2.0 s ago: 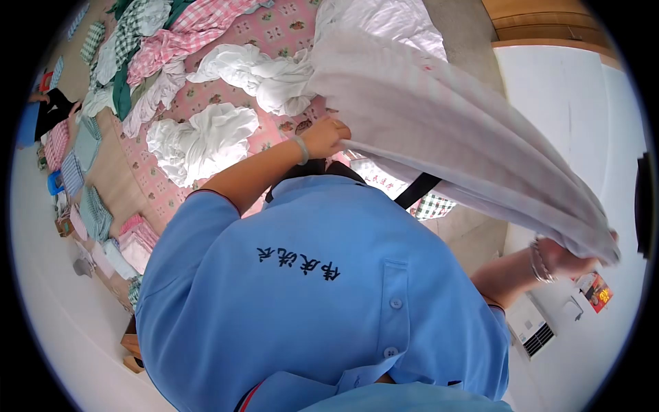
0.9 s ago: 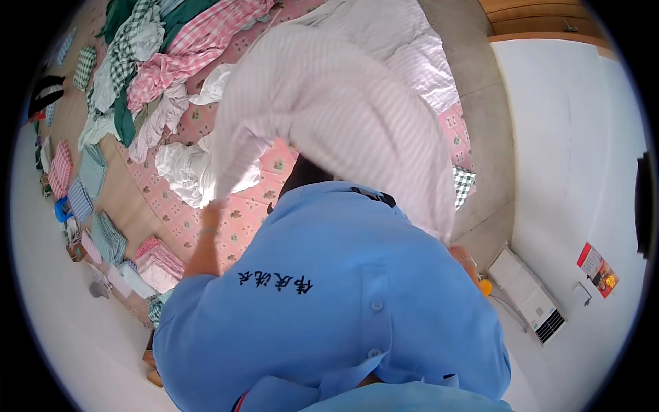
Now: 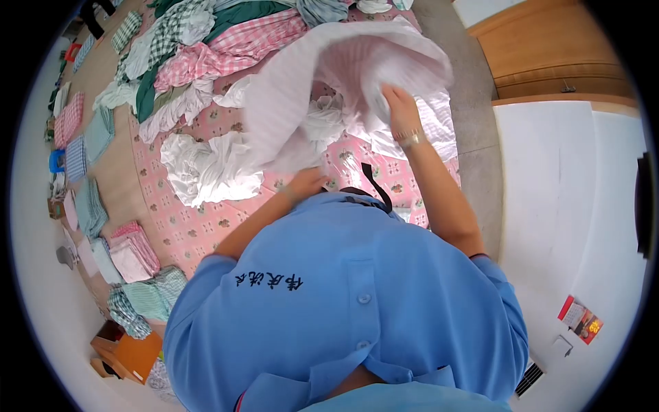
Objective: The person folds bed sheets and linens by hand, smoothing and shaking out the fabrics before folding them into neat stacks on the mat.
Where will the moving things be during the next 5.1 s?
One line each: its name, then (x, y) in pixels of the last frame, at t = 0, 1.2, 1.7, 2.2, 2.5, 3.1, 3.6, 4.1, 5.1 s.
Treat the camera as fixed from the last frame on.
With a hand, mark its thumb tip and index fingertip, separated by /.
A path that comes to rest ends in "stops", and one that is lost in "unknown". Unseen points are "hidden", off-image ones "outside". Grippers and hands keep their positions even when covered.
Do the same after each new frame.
pale pink and white striped bed sheet: (345, 77) (436, 186) (404, 176) (397, 170) (395, 159) (399, 151) (398, 149) (395, 147) (415, 171)
left hand: (317, 175)/(314, 174) (396, 186)/(405, 190) (373, 193)/(374, 189) (365, 193)/(362, 199) (350, 195)/(349, 192) (360, 193)/(361, 189) (360, 180)/(365, 176) (361, 188)/(365, 183) (272, 152)/(273, 145)
right hand: (388, 92)/(387, 90) (409, 213)/(409, 209) (386, 220)/(381, 217) (376, 203)/(373, 194) (380, 192)/(375, 187) (376, 185)/(378, 182) (378, 188)/(378, 184) (373, 184)/(372, 180) (559, 287)/(557, 284)

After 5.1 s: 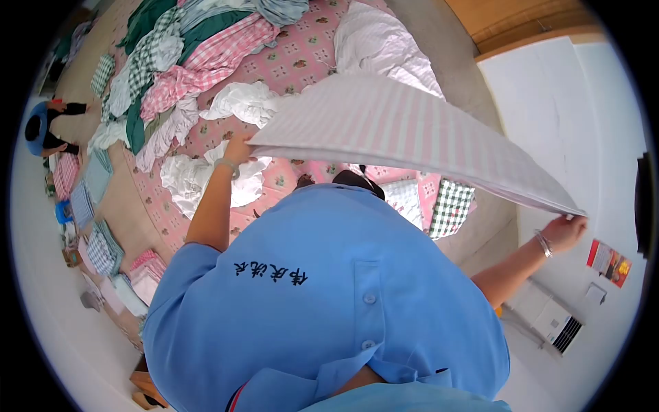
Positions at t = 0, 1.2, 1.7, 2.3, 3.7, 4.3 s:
pale pink and white striped bed sheet: (391, 118) (587, 210) (546, 181) (336, 182) (459, 55) (465, 53)
right hand: (582, 216)/(579, 214) (574, 340)/(577, 336) (618, 274)/(618, 271) (349, 132)/(344, 111) (433, 110)/(432, 104) (439, 99)/(434, 84)

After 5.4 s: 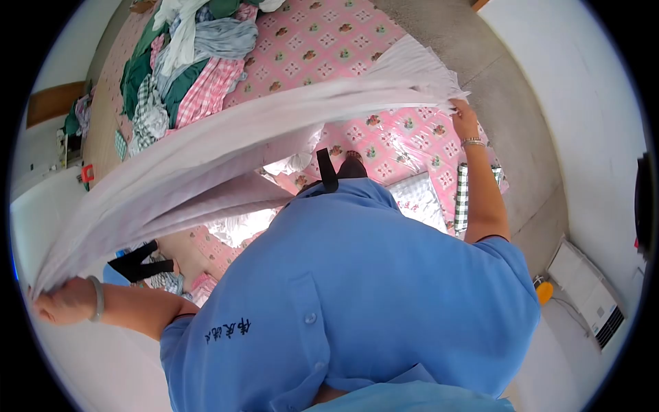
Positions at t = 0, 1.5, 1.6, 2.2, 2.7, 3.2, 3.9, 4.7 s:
pale pink and white striped bed sheet: (252, 134) (259, 95) (275, 119) (250, 169) (231, 129) (233, 177) (148, 214) (226, 246)
right hand: (451, 116)/(447, 106) (444, 128)/(441, 118) (422, 157)/(420, 154) (394, 103)/(391, 103) (453, 55)/(450, 50) (387, 153)/(387, 151) outside (357, 131)/(360, 130)

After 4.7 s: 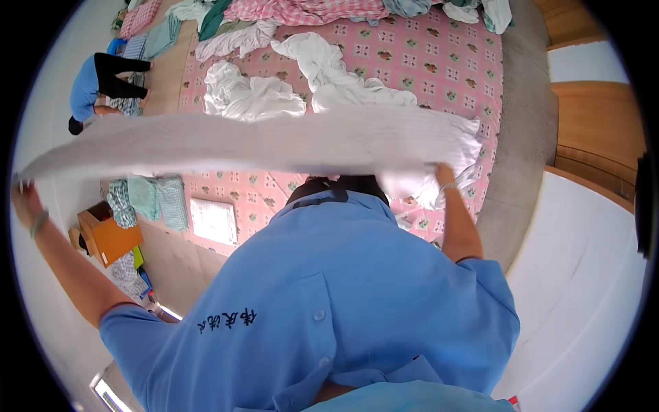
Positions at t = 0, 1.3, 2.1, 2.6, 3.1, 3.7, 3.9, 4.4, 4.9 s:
pale pink and white striped bed sheet: (288, 142) (293, 159) (316, 140) (254, 159) (172, 232) (215, 243) (215, 249) (145, 298) (120, 289)
right hand: (436, 164)/(436, 164) (422, 185)/(419, 184) (362, 103)/(364, 103) (283, 178)/(286, 177) (193, 273)/(186, 274) (207, 199)/(216, 200) (189, 230)/(199, 220) (113, 271)/(115, 269) (79, 256)/(80, 257)

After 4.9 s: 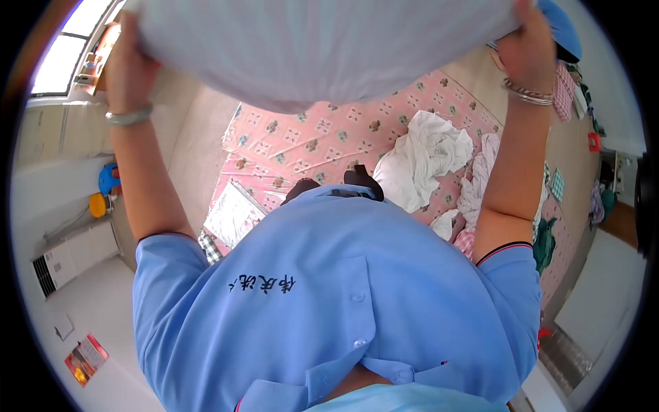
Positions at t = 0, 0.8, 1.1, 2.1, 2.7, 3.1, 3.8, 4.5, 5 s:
pale pink and white striped bed sheet: (324, 46) (322, 114) (285, 104) (263, 139) (168, 145) (211, 161) (202, 159) (171, 62) (190, 55)
left hand: (155, 16)/(171, 12) (196, 113)/(207, 110) (167, 83)/(178, 80) (179, 183)/(188, 181) (94, 129)/(99, 117) (191, 71)/(207, 73) (218, 220)/(208, 209) (98, 106)/(92, 102) (170, 119)/(169, 109)
right hand: (495, 8)/outside (418, 38)/(406, 42) outside/(339, 8) (373, 90)/(370, 90) (222, 199)/(220, 180) (209, 115)/(192, 72) (155, 124)/(150, 123) outside (252, 1)/(245, 2)

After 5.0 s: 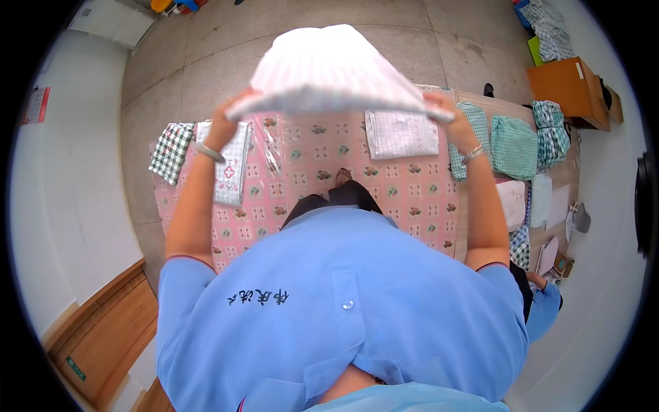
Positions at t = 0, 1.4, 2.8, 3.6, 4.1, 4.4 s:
pale pink and white striped bed sheet: (329, 74) (316, 138) (319, 145) (271, 181) (299, 159) (300, 116)
left hand: (246, 107)/(255, 96) (269, 145)/(266, 140) (286, 214)/(291, 214) (271, 216)/(283, 221) (265, 169)/(270, 168) (271, 134)/(274, 132)
right hand: (430, 114)/(427, 101) (379, 124)/(380, 119) (303, 184)/(300, 182) (295, 182)/(286, 180) (346, 135)/(345, 132) (376, 120)/(374, 113)

